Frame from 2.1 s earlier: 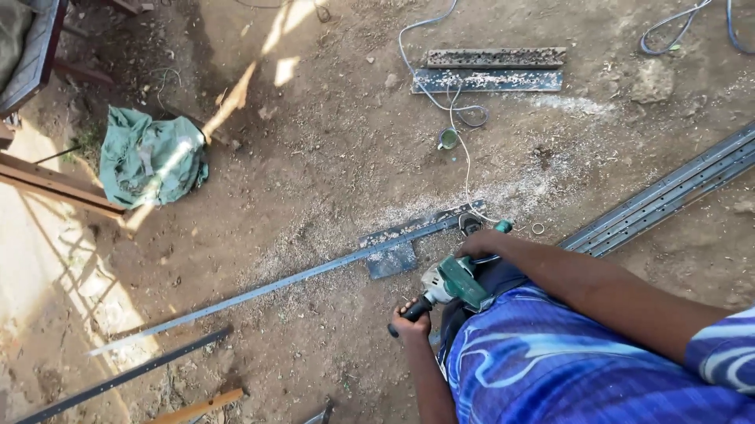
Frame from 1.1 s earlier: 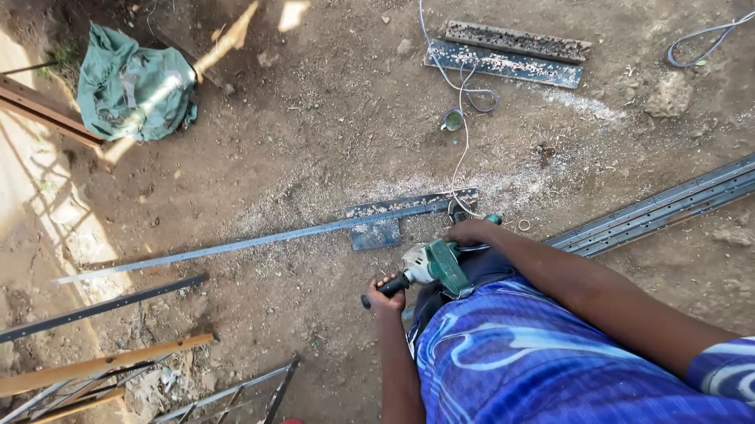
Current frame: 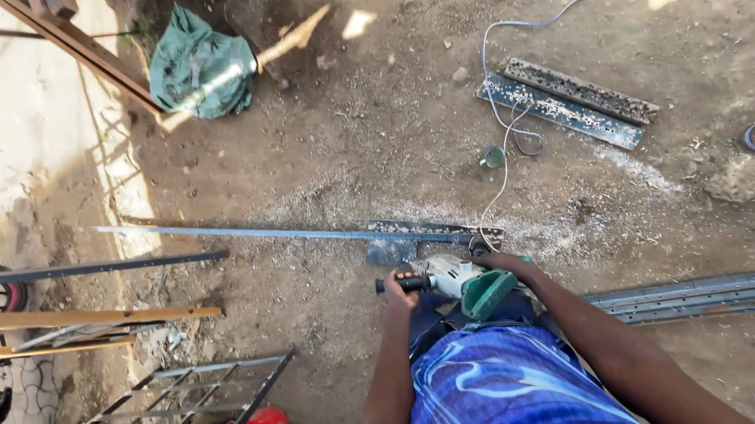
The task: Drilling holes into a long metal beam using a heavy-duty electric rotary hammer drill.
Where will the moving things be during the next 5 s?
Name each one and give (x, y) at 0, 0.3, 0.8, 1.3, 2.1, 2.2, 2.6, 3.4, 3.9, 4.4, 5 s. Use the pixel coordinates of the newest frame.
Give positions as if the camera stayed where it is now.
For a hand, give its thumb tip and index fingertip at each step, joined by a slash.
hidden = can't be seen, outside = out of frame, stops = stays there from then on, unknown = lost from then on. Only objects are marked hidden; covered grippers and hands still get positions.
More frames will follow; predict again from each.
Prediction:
green and silver electric drill: (462, 280) (471, 290) (450, 266) (446, 259) (446, 263) (445, 264) (446, 262) (449, 260) (443, 258) (442, 267) (443, 272)
left hand: (396, 271)/(399, 281) (411, 265)/(410, 276) (407, 242)/(409, 247) (411, 237)/(412, 242) (417, 248)/(415, 253) (417, 248)/(415, 253) (424, 251)/(420, 252) (424, 252)/(424, 250) (418, 253)/(422, 254) (414, 271)/(416, 271) (415, 279)/(416, 278)
right hand: (480, 278)/(469, 261) (493, 292)/(482, 273) (476, 281)/(469, 257) (469, 271)/(466, 253) (465, 264)/(460, 250) (465, 263)/(461, 249) stops

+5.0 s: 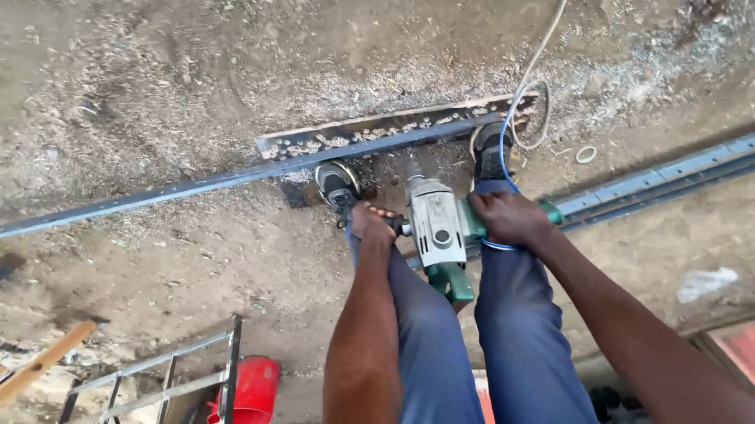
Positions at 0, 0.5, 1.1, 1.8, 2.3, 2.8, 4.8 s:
left hand: (385, 233)/(381, 220) (391, 232)/(382, 222) (385, 230)/(382, 220) (388, 230)/(392, 215) (396, 224)/(395, 214) (371, 203)/(377, 205) (372, 233)/(358, 231)

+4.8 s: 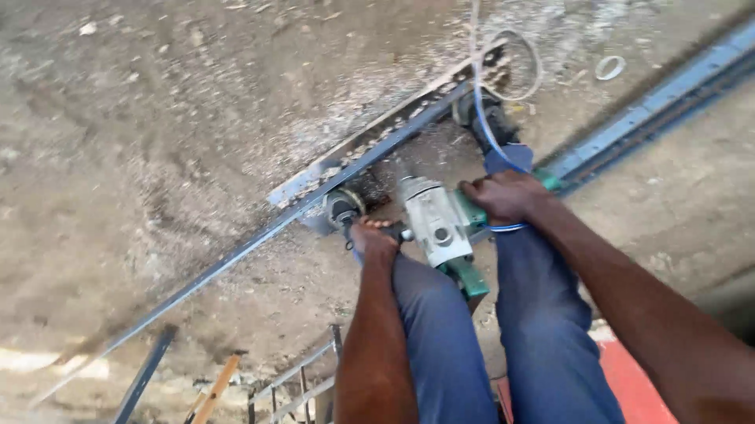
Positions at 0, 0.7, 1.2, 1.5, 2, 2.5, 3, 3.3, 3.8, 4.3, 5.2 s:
green and silver electric drill: (438, 227) (439, 228) (442, 224) (447, 217) (433, 227) (449, 211) (451, 209) (452, 217) (456, 208) (463, 204) (504, 250)
left hand: (394, 235)/(385, 235) (373, 219)/(376, 222) (375, 214)/(375, 223) (375, 217)/(375, 223) (394, 220)/(403, 224) (393, 208)/(393, 214) (383, 210)/(388, 207) (388, 208)/(390, 217) (384, 210)/(384, 214) (390, 211)/(392, 212) (412, 228)/(417, 242)
right hand: (494, 211)/(472, 188) (499, 214)/(477, 189) (501, 210)/(475, 183) (501, 208)/(477, 187) (496, 209)/(477, 190) (505, 200)/(481, 177) (503, 197)/(475, 176) (504, 200)/(476, 178) (502, 195)/(479, 173) (509, 189)/(483, 166) (559, 235)/(530, 211)

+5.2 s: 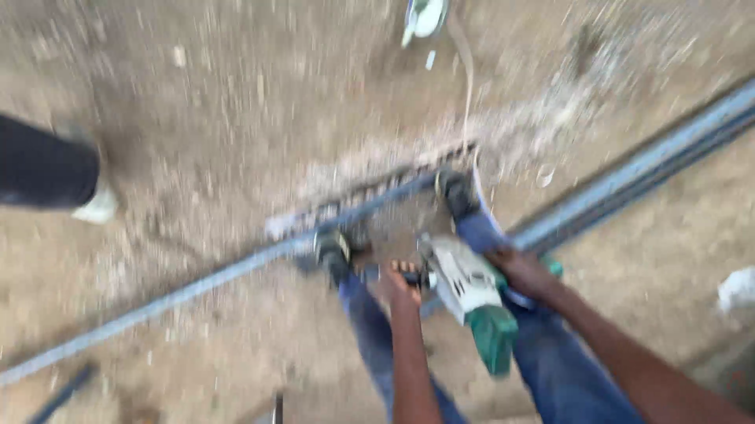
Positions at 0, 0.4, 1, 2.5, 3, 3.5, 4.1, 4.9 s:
green and silver electric drill: (465, 280) (503, 187) (481, 86) (360, 278) (322, 283) (293, 304) (275, 306) (346, 308)
long blue-grey metal beam: (260, 259) (260, 259) (260, 259) (260, 259) (260, 259) (260, 259) (269, 244) (314, 220)
white and blue power cord: (468, 130) (468, 130) (468, 130) (468, 130) (468, 130) (468, 130) (468, 130) (456, 174)
left hand: (391, 253)/(395, 265) (431, 138)/(424, 146) (406, 43)/(406, 48) (342, 284)/(353, 296) (317, 281)/(327, 296) (282, 300)/(295, 313) (266, 307)/(275, 323) (330, 310)/(339, 323)
right hand: (507, 274)/(485, 253) (538, 200)/(524, 164) (514, 97)/(503, 69) unknown

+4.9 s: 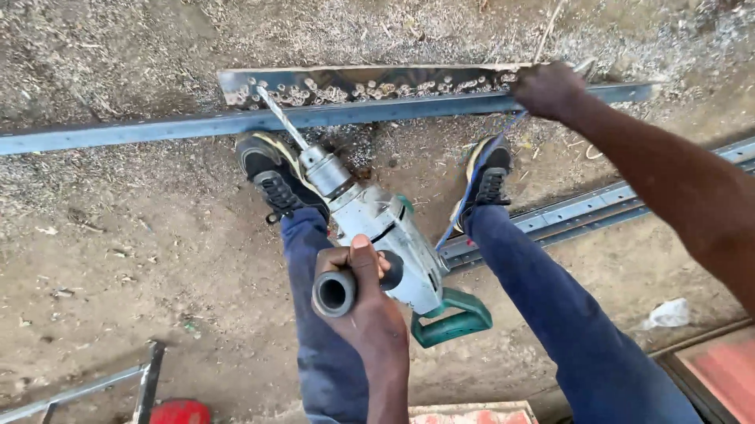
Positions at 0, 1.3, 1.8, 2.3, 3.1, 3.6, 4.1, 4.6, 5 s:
green and silver electric drill: (389, 245) (443, 219) (470, 229) (446, 275) (654, 281) (653, 270) (665, 211) (637, 171) (618, 176)
white and blue power cord: (528, 106) (713, 217) (722, 75) (636, 20) stops
left hand: (355, 242)/(365, 271) (391, 213)/(392, 239) (413, 212)/(414, 235) (367, 287)/(384, 323) (524, 231)/(528, 259) (520, 218)/(520, 244) (542, 165)/(558, 180) (529, 134)/(548, 136) (510, 140)/(524, 146)
right hand: (531, 101)/(529, 90) outside (631, 242)/(614, 189) (480, 260)/(461, 222) (726, 281)/(703, 235) (731, 282)/(703, 239) (703, 223)/(679, 187) (675, 182)/(650, 152) (668, 182)/(649, 144)

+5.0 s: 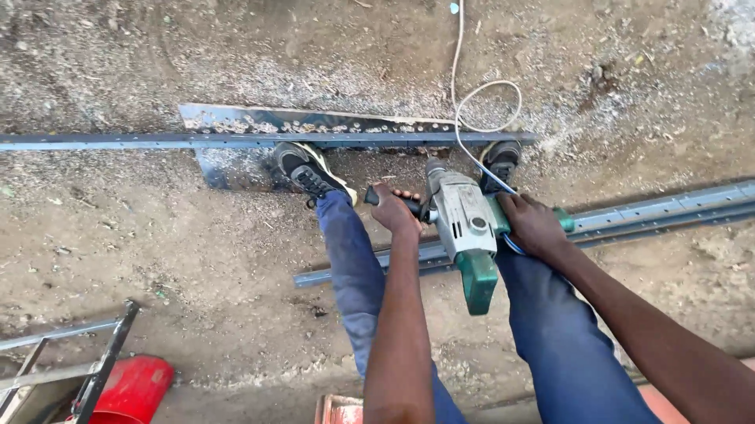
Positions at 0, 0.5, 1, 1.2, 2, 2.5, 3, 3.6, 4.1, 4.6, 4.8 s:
green and silver electric drill: (465, 220) (448, 219) (440, 220) (442, 221) (442, 221) (438, 219) (438, 215) (441, 217) (437, 214) (446, 210) (439, 209)
left hand: (383, 182)/(395, 188) (365, 193)/(378, 196) (370, 192)/(379, 201) (370, 189)/(380, 198) (369, 189)/(378, 197) (362, 189)/(371, 197) (361, 189)/(370, 196) (361, 190)/(369, 196) (362, 188)/(370, 193) (387, 212)/(372, 182) (393, 207)/(397, 187)
right hand: (508, 230)/(499, 198) (498, 224)/(488, 198) (494, 223)/(479, 195) (495, 224)/(481, 196) (499, 224)/(486, 198) (497, 225)/(488, 197) (500, 220)/(492, 200) (505, 223)/(497, 203) (498, 223)/(488, 200) (500, 225)/(491, 206) (490, 226)/(482, 207)

